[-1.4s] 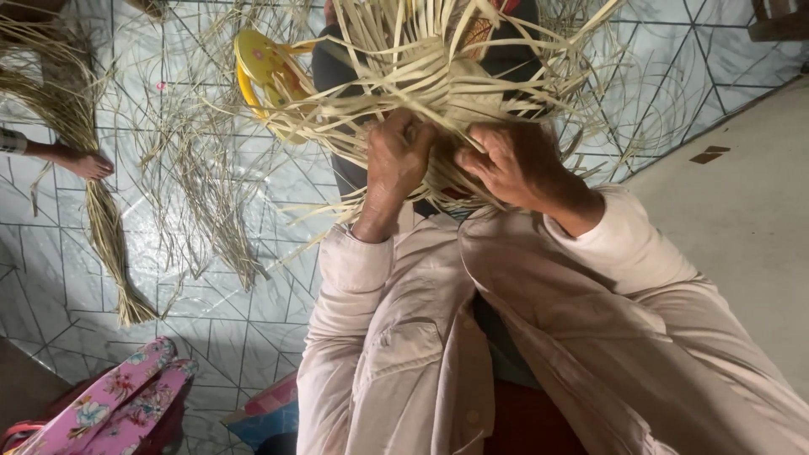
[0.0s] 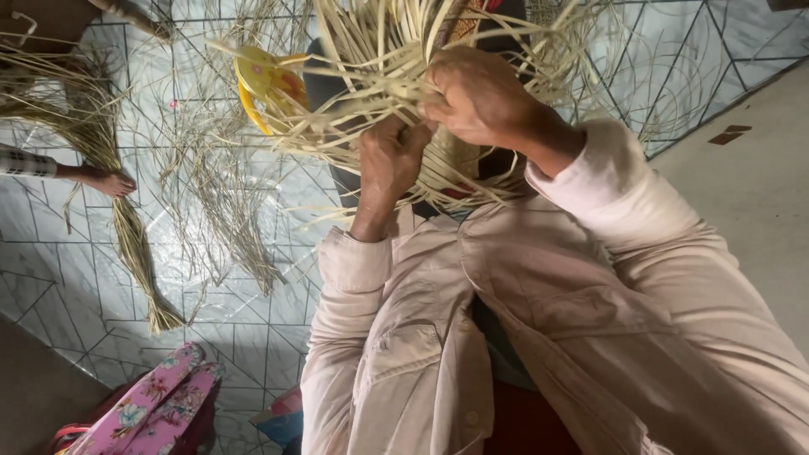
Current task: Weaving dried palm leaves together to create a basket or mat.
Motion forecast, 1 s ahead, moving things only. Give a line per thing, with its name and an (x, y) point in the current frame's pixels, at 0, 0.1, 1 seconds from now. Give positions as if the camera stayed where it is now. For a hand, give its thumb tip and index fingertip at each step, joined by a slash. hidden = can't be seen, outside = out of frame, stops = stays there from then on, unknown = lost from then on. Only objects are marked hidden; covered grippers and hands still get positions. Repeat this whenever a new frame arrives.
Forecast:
left hand: (427, 126)/(417, 143) (424, 125)/(421, 133) (427, 109)/(419, 111)
right hand: (426, 110)/(451, 106) (423, 108)/(446, 107) (465, 213)/(473, 188)

